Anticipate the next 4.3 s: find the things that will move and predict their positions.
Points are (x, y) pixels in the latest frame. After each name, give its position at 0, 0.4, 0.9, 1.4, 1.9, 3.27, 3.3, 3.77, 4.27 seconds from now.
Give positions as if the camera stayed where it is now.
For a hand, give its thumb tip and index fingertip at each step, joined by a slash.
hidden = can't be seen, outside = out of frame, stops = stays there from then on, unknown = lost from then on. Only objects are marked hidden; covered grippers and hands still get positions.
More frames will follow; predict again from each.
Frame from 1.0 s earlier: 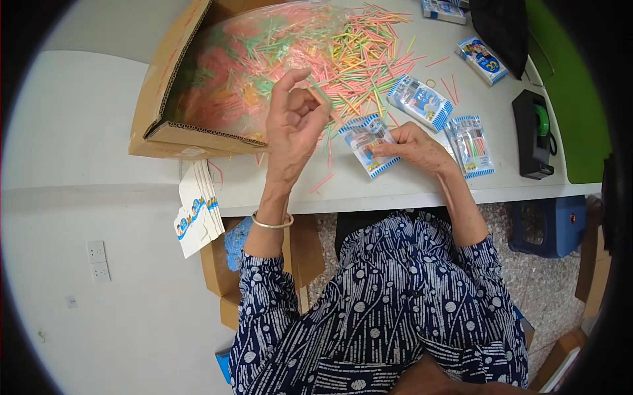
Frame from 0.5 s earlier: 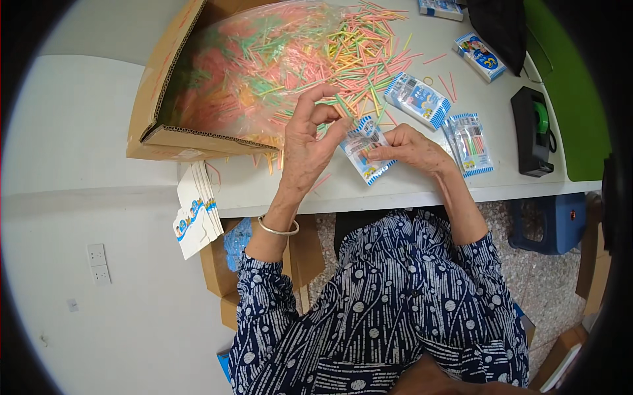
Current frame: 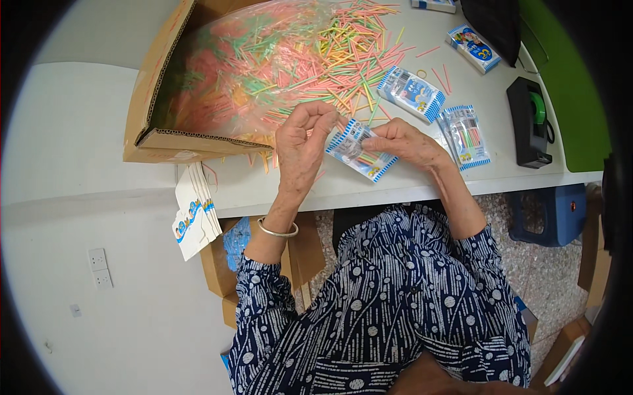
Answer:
blue-and-white striped plastic packet: (363, 150) (368, 138) (374, 137) (379, 128) (373, 128) (477, 134) stops
blue-and-white striped plastic packet: (411, 94) (411, 94) (411, 94) (411, 94) (411, 94) (411, 89) (411, 89) (411, 76) (391, 139)
left hand: (335, 117)/(338, 112) (320, 111)/(321, 111) (326, 113)/(322, 113) (349, 125)/(346, 112) (366, 126)/(363, 112) (385, 74)/(384, 68) (385, 74)/(384, 69) (389, 71)/(384, 56) (370, 125)/(370, 121)
right hand: (364, 147)/(358, 152) (372, 121)/(357, 131) (372, 126)/(359, 139) (378, 113)/(359, 127) (373, 135)/(367, 136) (419, 93)/(427, 73) (418, 93)/(425, 74) (422, 79)/(425, 68) (396, 137)/(399, 131)

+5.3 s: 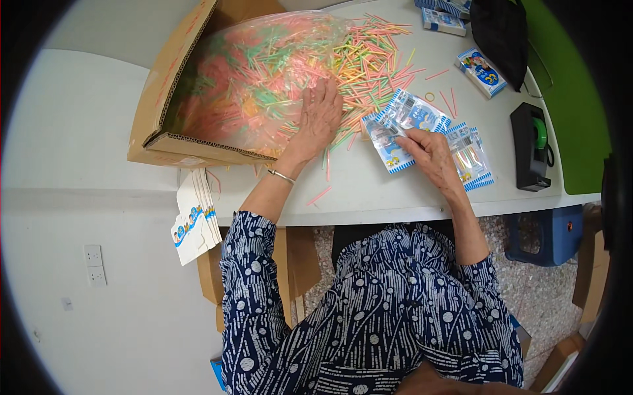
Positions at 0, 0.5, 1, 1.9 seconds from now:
blue-and-white striped plastic packet: (390, 140) (388, 85) (372, 77) (371, 127)
small bunch of colored sticks: hidden (331, 81) (345, 93) (322, 78)
left hand: (334, 110)/(336, 95) (333, 79)/(333, 81) (343, 74)/(359, 80) (311, 57)/(335, 61)
right hand: (400, 140)/(412, 149) (389, 94)/(379, 91) (367, 80)/(359, 76) (380, 128)/(382, 142)

